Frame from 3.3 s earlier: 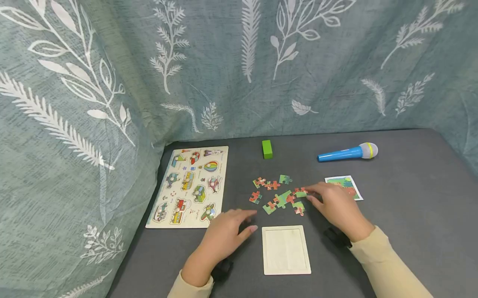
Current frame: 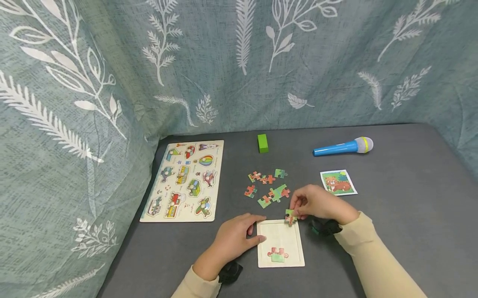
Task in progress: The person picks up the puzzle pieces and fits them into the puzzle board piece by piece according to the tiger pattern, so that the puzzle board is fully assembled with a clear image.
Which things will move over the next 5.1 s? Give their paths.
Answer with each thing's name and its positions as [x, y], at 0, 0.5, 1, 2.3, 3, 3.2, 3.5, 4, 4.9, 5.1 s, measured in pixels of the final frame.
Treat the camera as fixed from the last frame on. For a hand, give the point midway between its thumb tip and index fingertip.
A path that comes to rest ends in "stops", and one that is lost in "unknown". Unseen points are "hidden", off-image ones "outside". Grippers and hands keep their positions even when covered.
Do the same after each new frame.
green corner jigsaw piece with orange tab: [291, 216] [287, 215] [271, 246] [270, 251] [268, 252] [268, 250] [268, 251] [267, 253] stops
left hand: [256, 226] [257, 226] [256, 227] [257, 226] [256, 225] [255, 224] [254, 245] [256, 263] stops
right hand: [282, 211] [276, 209] [260, 238] [266, 269] [258, 271] [259, 269] [263, 267] [267, 268] stops

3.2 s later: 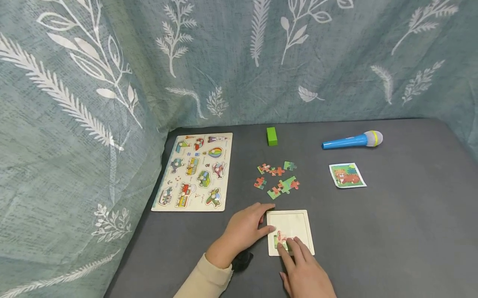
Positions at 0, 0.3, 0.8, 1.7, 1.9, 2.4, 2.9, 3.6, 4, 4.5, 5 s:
left hand: [264, 216] [264, 236] [266, 252] [267, 256] [266, 255] [266, 253] [265, 253] [266, 254] [265, 254] [265, 252] [265, 246]
right hand: [268, 258] [273, 257] [277, 257] [279, 255] [279, 255] [279, 253] [277, 247] [276, 244] [276, 250] [275, 246] [281, 204]

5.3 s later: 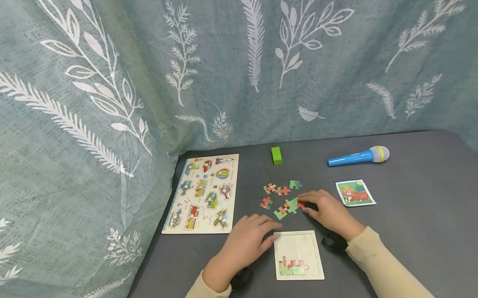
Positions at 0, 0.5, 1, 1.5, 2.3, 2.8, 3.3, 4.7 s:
orange and green corner jigsaw piece: [298, 203] [311, 203] [305, 212] [305, 244] [309, 267] stops
left hand: [269, 231] [273, 233] [273, 232] [275, 237] [280, 245] [280, 246] [282, 248] [279, 282]
right hand: [288, 202] [294, 202] [295, 208] [290, 239] [299, 272] [302, 285] [299, 287] [295, 288]

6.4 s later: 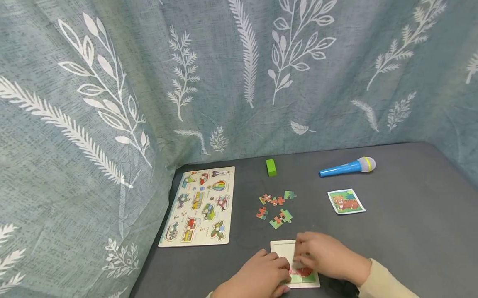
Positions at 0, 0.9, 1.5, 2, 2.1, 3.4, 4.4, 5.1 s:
dark green corner jigsaw piece: [290, 195] [293, 197] [312, 221] [304, 246] [303, 246] stops
left hand: [277, 281] [282, 258] [273, 262] stops

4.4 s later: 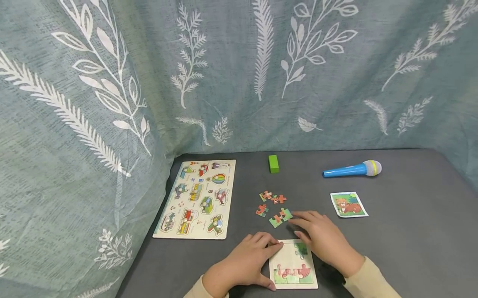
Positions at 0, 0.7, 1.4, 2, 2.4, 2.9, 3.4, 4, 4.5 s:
light green edge jigsaw piece: [285, 214] [290, 221] [294, 210] [288, 246] stops
right hand: [280, 229] [272, 221] [281, 206] [277, 240] [281, 246] [284, 257] [286, 259] [287, 257] [288, 255]

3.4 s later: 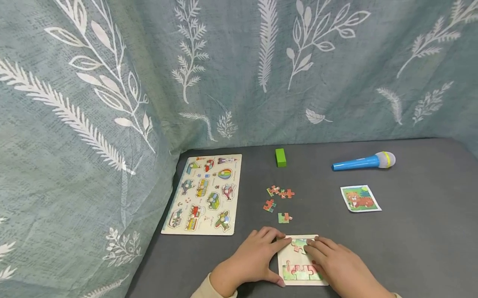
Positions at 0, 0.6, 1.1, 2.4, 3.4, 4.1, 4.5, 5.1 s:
green corner jigsaw piece with orange patch: [285, 218] [285, 218] [285, 218] [285, 218] [289, 213] [285, 247] stops
right hand: [296, 255] [297, 252] [298, 250] [293, 245] [276, 212] [275, 241] [274, 244] [280, 256]

